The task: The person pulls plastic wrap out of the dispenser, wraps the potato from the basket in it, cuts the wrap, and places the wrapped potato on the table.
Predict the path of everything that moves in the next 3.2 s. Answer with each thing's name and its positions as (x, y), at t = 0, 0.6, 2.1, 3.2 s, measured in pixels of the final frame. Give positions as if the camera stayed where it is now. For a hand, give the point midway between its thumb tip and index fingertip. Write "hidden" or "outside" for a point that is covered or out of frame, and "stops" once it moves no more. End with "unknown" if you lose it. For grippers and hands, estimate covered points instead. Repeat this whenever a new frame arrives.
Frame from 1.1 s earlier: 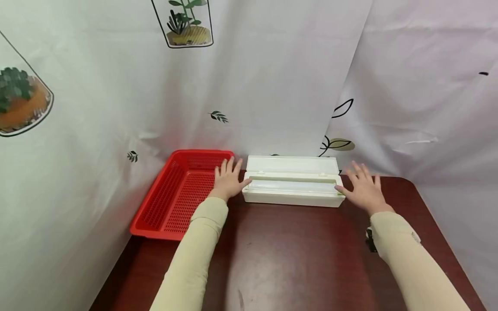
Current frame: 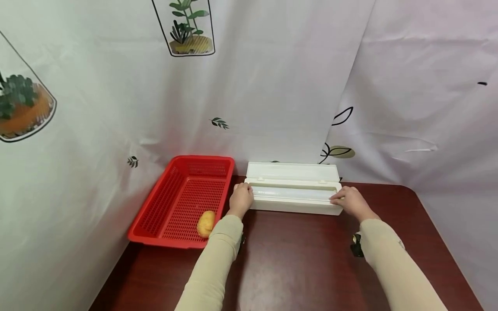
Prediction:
clear plastic wrap sheet: (293, 194) (293, 192) (293, 158) (295, 148)
left hand: (247, 190) (244, 184) (232, 130) (218, 114)
right hand: (329, 204) (333, 187) (349, 131) (372, 113)

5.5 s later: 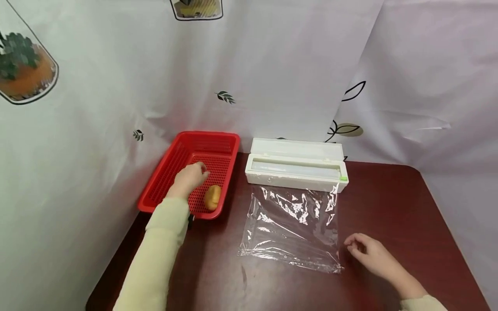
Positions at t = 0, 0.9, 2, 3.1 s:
yellow potato: (212, 197) (219, 170) (289, 212) (293, 215)
left hand: (204, 177) (212, 172) (286, 214) (323, 174)
right hand: (347, 250) (359, 245) (354, 247) (335, 174)

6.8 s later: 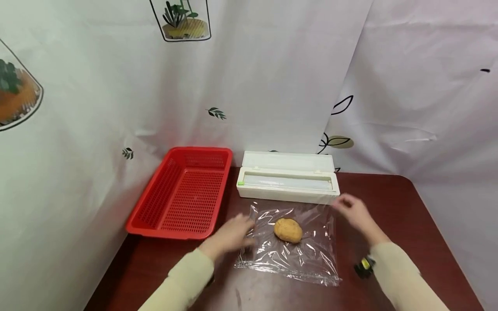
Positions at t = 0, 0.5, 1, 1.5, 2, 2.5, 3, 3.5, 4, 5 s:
clear plastic wrap sheet: (290, 241) (289, 242) (291, 228) (291, 226) (290, 227) (291, 226) (289, 233) (288, 235) (289, 233) (292, 244)
left hand: (251, 235) (237, 269) (243, 230) (250, 229) (245, 206) (247, 195) (239, 225) (247, 230) (252, 232) (269, 222)
right hand: (330, 217) (335, 288) (336, 240) (329, 240) (334, 210) (335, 203) (330, 245) (322, 247) (326, 243) unknown

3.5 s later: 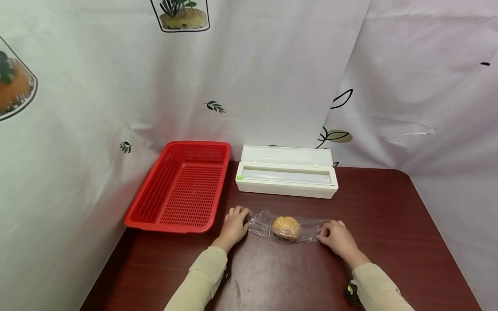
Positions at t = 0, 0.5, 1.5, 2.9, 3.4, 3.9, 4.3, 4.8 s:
left hand: (246, 224) (251, 225) (268, 216) (279, 228) (285, 236) stops

